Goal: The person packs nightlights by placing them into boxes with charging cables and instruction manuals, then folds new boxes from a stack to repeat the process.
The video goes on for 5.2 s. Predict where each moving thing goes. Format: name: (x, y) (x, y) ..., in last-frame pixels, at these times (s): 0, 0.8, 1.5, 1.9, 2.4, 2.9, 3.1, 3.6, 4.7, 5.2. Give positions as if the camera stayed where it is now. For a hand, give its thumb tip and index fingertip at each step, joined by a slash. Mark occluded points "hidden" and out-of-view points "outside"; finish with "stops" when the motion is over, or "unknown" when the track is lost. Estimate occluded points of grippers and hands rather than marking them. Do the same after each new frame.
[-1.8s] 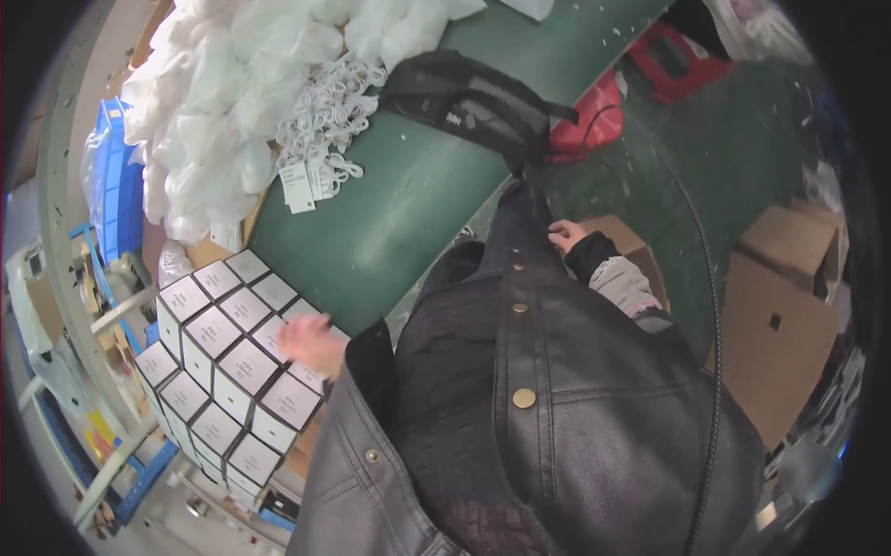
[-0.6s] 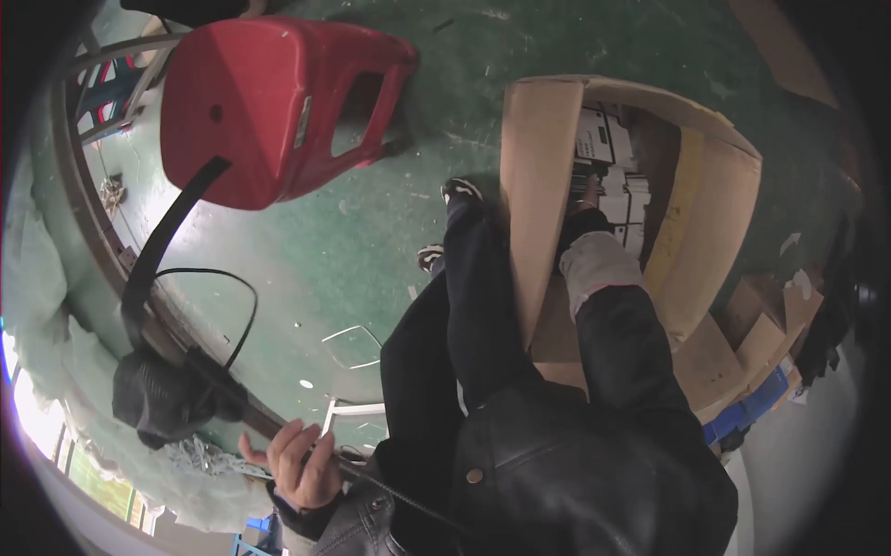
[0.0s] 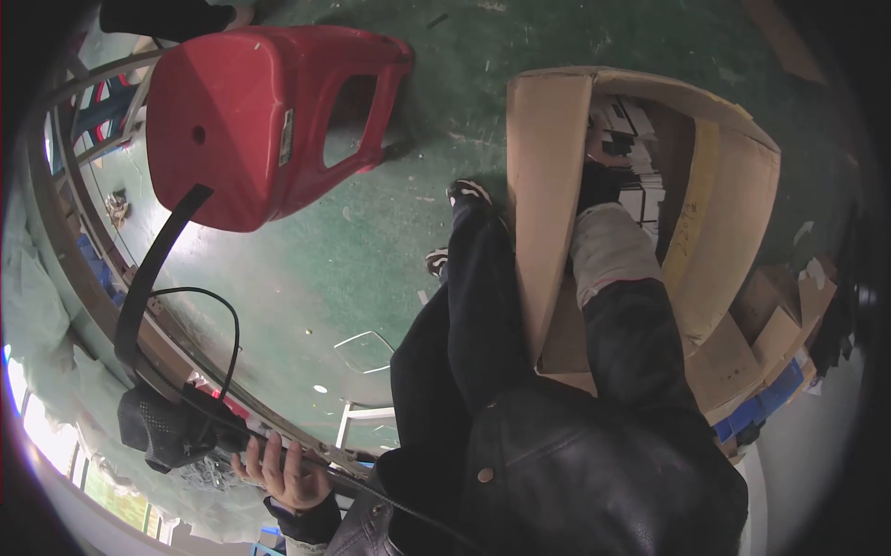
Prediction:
stack of flat nightlight boxes: (626, 160) (638, 145) (663, 209) (766, 336) hidden hidden outside outside (327, 540) outside
left hand: (303, 460)/(293, 440) (311, 459)/(298, 440) (306, 478)/(252, 491) (289, 492)/(232, 504) outside outside outside outside (354, 530)/(356, 504) outside
right hand: (590, 173)/(616, 146) (591, 124)/(588, 131) (684, 240)/(694, 268) (770, 427)/(779, 390) unknown

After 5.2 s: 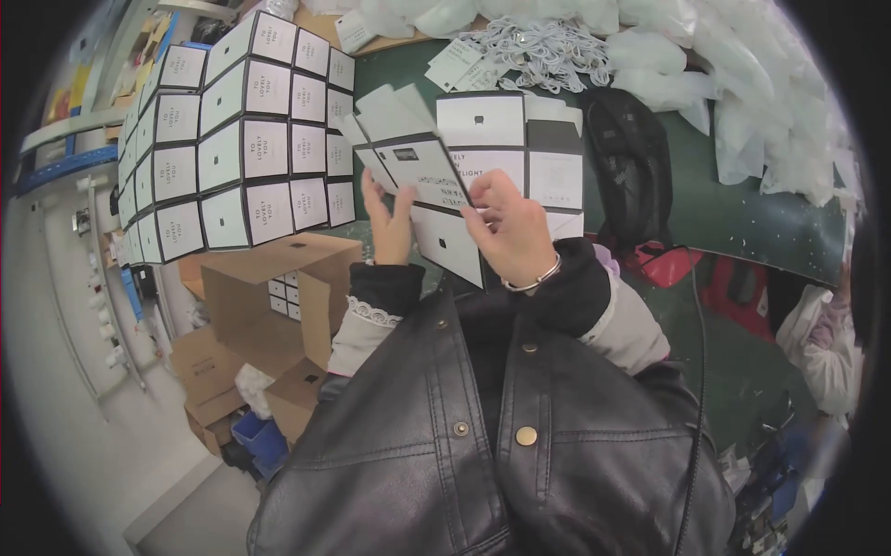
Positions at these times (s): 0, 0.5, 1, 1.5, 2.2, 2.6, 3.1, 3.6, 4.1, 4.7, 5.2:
white nightlight box with black edges: (425, 188) (488, 104) (617, 114) (664, 140) (639, 153) (666, 153) (699, 139) (687, 142) (665, 230) stops
stack of flat nightlight boxes: (515, 160) (515, 160) (515, 160) (493, 203) (499, 215) (502, 192) (485, 161) (330, 161) (417, 159) (546, 156) (770, 153)
smaller stack of flat nightlight boxes: hidden hidden hidden hidden hidden hidden (555, 197) (555, 197) (555, 197) (532, 175) (523, 166)
left hand: (407, 185)/(371, 171) (365, 102)/(372, 104) (517, 242)/(519, 205) (515, 260)/(521, 255) (538, 254)/(535, 253) (536, 214)/(543, 219) (486, 205)/(514, 194) (311, 259)/(326, 208) (342, 224)/(331, 243) (461, 110)/(479, 116) (492, 168)/(434, 164)
right hand: (473, 206)/(479, 199) (574, 87)/(583, 58) (672, 128)/(683, 126) (702, 187)/(707, 185) (710, 175)/(712, 172) (724, 186)/(727, 180) (731, 187)/(731, 184) (713, 192)/(717, 188) (697, 141)/(672, 107) (643, 189)/(624, 169) (787, 250)/(780, 231)

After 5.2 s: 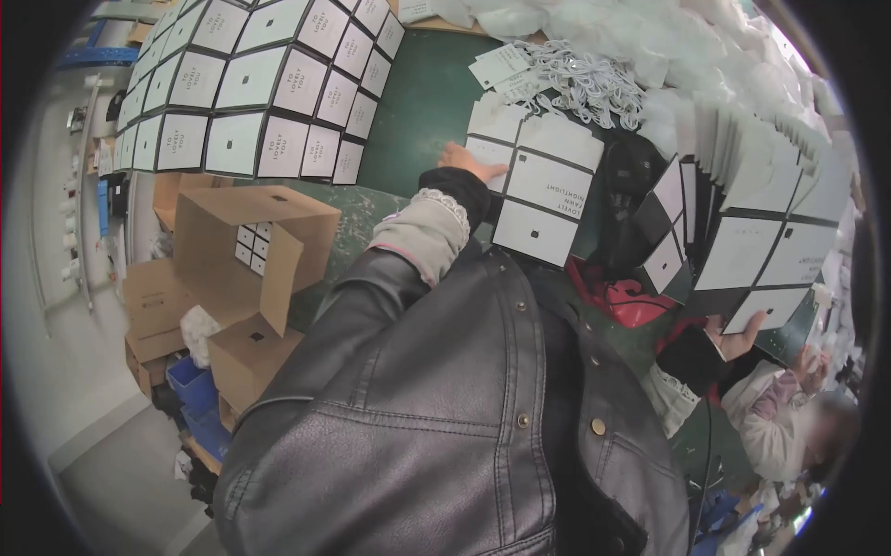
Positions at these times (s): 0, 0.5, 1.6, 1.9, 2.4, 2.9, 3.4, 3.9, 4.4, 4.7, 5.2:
white nightlight box with black edges: (668, 229) (668, 229) (668, 229) (668, 229) (668, 229) (668, 229) (733, 238) hidden hidden hidden hidden
stack of flat nightlight boxes: (766, 222) (755, 222) (711, 183) (512, 151) (489, 174) (510, 180) (533, 169) (517, 205) stops
smaller stack of flat nightlight boxes: (533, 174) (535, 184) (517, 187) (517, 187) hidden hidden hidden hidden hidden hidden hidden
left hand: (504, 167)/(448, 148) (498, 173)/(478, 162) (541, 169)/(548, 174) (468, 122)/(483, 106) (433, 159)/(434, 152) (479, 164)/(450, 180) (471, 135)/(442, 135) (651, 159)/(577, 35) (507, 153)/(458, 14) (481, 241)/(446, 51) (480, 212)/(439, 53)
right hand: (760, 309)/(757, 293) (756, 299)/(750, 286) (698, 249)/(747, 265) (543, 220)/(532, 213) (560, 204)/(584, 177) (555, 187)/(586, 180) (638, 200)/(680, 179) (785, 233)/(795, 208) (729, 230)/(709, 121) (639, 205)/(648, 140) (556, 301)/(721, 269)

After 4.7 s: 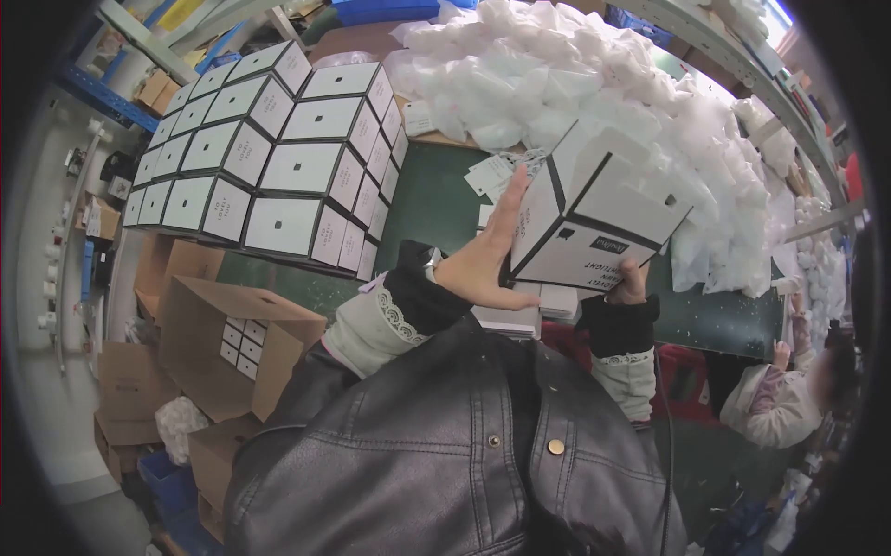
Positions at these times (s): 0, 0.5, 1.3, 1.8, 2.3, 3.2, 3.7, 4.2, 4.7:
white nightlight box with black edges: (592, 220) (558, 221) (548, 270) (548, 256) (562, 268) (541, 244) (542, 240) (601, 242) (673, 252)
left hand: (540, 295)/(517, 167) (541, 274)/(507, 168) (538, 315)/(542, 238) (544, 295)/(531, 207) (546, 322)/(572, 269) (509, 290)/(532, 226) (537, 282)/(551, 195) (584, 278)/(611, 192) (431, 105)/(406, 110)
right hand: (627, 256)/(622, 213) (613, 302)/(686, 253) (577, 282)/(577, 254) (579, 276)/(576, 265) (563, 248)/(571, 229) (590, 231)/(651, 174) (551, 246)/(563, 190) (608, 301)/(641, 222) (696, 282)/(691, 266)

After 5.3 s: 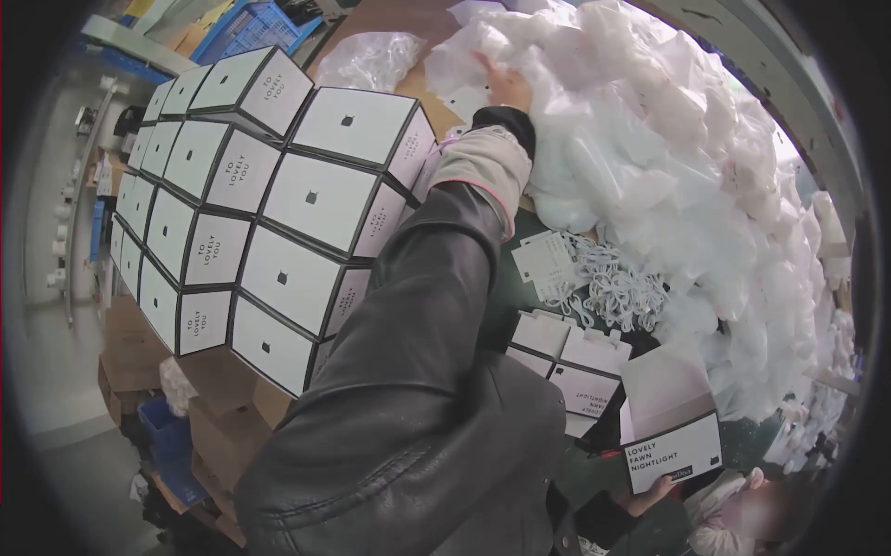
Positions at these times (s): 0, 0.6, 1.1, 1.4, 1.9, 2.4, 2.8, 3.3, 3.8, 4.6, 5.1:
white nightlight box with black edges: (671, 428) (667, 429) (666, 422) (662, 429) (671, 439) (691, 453) (705, 437) (690, 402) (681, 405) (690, 423) (695, 424)
white instruction manuals: hidden hidden hidden hidden (424, 53) (464, 60) (592, 292) (591, 301) stops
white instruction manuals: (469, 160) (469, 160) (469, 160) (469, 160) (469, 160) (469, 160) (469, 160) (469, 160) (470, 152) (478, 121) (534, 172)
nightlight in white plastic bag: hidden (527, 262) (527, 262) (527, 262) (527, 262) (527, 262) (527, 262) (508, 228) (528, 262) stops
left hand: (504, 75)/(476, 55) (509, 99)/(484, 94) (487, 70)/(465, 70) (479, 87)/(461, 83) (475, 118)/(459, 105) (494, 105)/(480, 87) (586, 285)/(608, 289) (530, 231)/(472, 223) (489, 180)/(466, 161) (483, 134)/(455, 123) (493, 102)/(482, 82)
right hand: (670, 479)/(684, 455) (665, 477)/(692, 464) (663, 467)/(691, 459) (659, 475)/(687, 466) (661, 490)/(691, 477) (681, 498)/(701, 478) (695, 483)/(716, 462) (684, 451)/(707, 431) (675, 459)/(703, 444) (678, 479)/(705, 463) (689, 474)/(713, 458)

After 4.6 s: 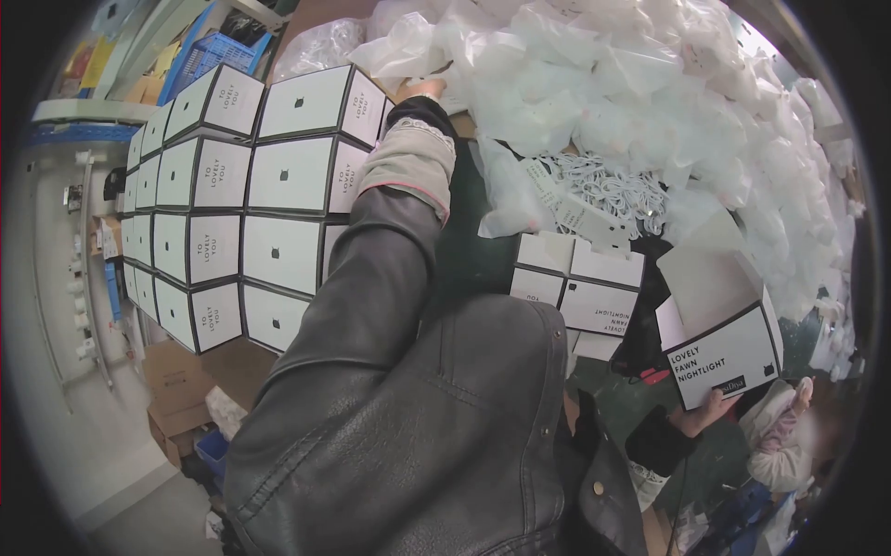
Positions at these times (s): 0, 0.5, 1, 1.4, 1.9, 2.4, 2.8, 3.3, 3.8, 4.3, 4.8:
white nightlight box with black edges: (720, 327) (726, 327) (739, 326) (742, 351) (741, 350) (747, 346) (720, 304) (710, 315) (708, 334) (633, 272) (611, 331)
white instruction manuals: (434, 76) (496, 106) (574, 156) (660, 196) (669, 206) (647, 215) stops
nightlight in white plastic bag: (508, 192) (508, 192) (508, 192) (508, 192) (508, 192) (508, 192) (508, 173) (474, 172) hidden hidden hidden
left hand: (441, 87)/(414, 84) (430, 51)/(415, 38) (564, 157)/(564, 139) (657, 212)/(664, 183) (671, 227)/(670, 193) (604, 197)/(607, 178) (537, 189)/(476, 168) (464, 153)/(469, 152) (587, 142)/(552, 111) (584, 308)/(591, 260) (581, 330)/(557, 296)
right hand: (718, 389)/(746, 369) (730, 383)/(753, 363) (739, 379)/(760, 358) (738, 398)/(757, 382) (740, 397)/(757, 379) (747, 397)/(768, 370) (733, 361)/(754, 334) (716, 375)/(744, 356) (701, 406)/(724, 366) (645, 349)/(685, 304) (672, 336)/(657, 305)

